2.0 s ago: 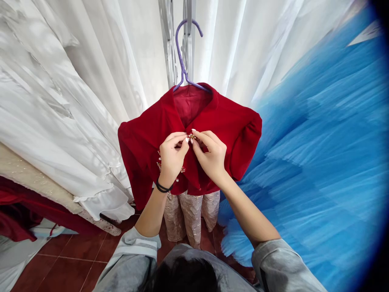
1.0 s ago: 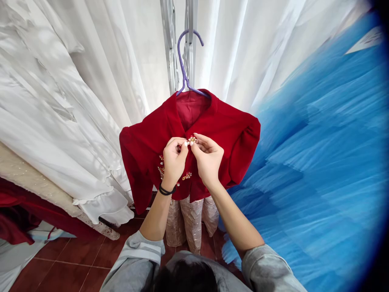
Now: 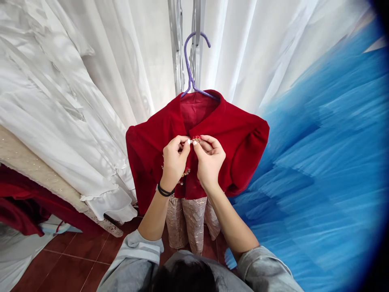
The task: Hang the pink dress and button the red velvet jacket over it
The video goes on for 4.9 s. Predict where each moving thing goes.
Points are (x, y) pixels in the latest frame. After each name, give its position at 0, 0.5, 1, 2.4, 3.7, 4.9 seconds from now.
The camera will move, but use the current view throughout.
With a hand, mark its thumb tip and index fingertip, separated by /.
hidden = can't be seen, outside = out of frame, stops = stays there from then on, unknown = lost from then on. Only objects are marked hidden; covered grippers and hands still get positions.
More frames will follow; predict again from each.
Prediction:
left hand: (189, 141)/(191, 142) (191, 143)/(191, 147) (192, 141)/(194, 142) (191, 145)/(193, 143) (187, 146)/(189, 137) (176, 160)/(172, 164)
right hand: (194, 142)/(201, 137) (195, 144)/(204, 142) (196, 142)/(208, 142) (195, 145)/(198, 138) (203, 145)/(204, 142) (196, 201)/(199, 200)

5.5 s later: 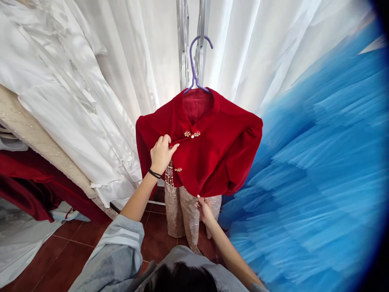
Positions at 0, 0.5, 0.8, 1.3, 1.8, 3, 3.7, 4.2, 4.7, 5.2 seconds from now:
left hand: (176, 144)/(171, 143) (194, 140)/(194, 136) (194, 137)/(194, 134) (198, 139)/(198, 136) (197, 135)/(194, 136) (195, 134)/(195, 137) stops
right hand: (196, 197)/(200, 201) (205, 146)/(201, 139) (202, 135)/(198, 130) (203, 136)/(199, 132) (201, 135)/(199, 131) (200, 136)/(202, 133) (198, 135)/(200, 135) stops

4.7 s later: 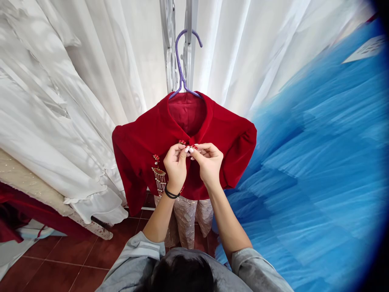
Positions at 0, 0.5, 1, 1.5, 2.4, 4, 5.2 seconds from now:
red velvet jacket: (187, 151) (187, 151) (187, 150) (185, 150) (185, 153) (183, 127) hidden
left hand: (186, 147)/(185, 148) (183, 145)/(183, 148) (184, 149)/(186, 148) (186, 147)/(186, 143) (183, 147)/(184, 145) (113, 141)/(103, 130) unknown
right hand: (190, 149)/(195, 147) (189, 147)/(192, 147) (192, 147)/(194, 144) (194, 144)/(194, 141) (185, 145)/(185, 145) (272, 133)/(280, 109) unknown

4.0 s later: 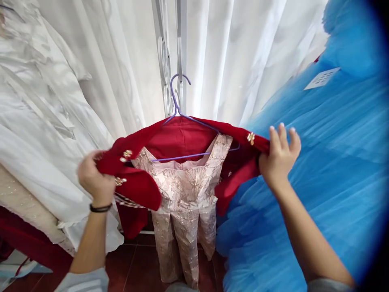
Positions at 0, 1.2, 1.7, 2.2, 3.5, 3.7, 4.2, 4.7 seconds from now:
pink brocade dress: (184, 203) (184, 203) (182, 200) (180, 201) hidden hidden hidden (184, 274)

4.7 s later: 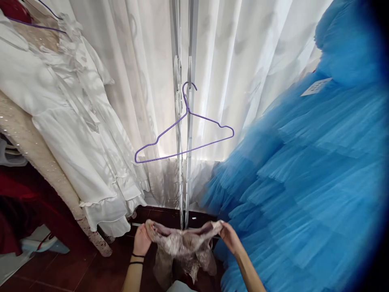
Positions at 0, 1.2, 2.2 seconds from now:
pink brocade dress: (184, 250) (181, 209) (190, 186)
left hand: (153, 219)/(155, 225) (154, 153)/(152, 147) (147, 138)/(142, 133)
right hand: (218, 221)/(217, 225) (226, 167)/(225, 160) (221, 130)/(224, 135)

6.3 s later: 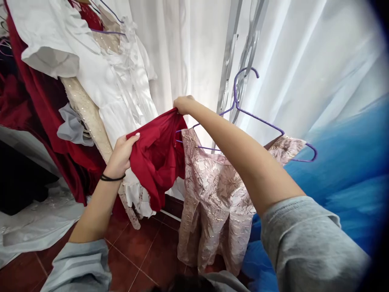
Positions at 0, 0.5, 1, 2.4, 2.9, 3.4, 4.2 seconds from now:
red velvet jacket: (157, 154) (171, 148) (194, 167) (190, 164) (189, 163) (203, 162) (203, 163)
left hand: (145, 131)/(143, 132) (158, 119)/(156, 121) (212, 143)/(210, 145) (213, 127)/(202, 128) (208, 125)/(201, 127) (215, 124)/(205, 128) (214, 125)/(203, 129)
right hand: (181, 111)/(179, 109) (186, 106)/(192, 101) (190, 102)/(204, 108) unknown

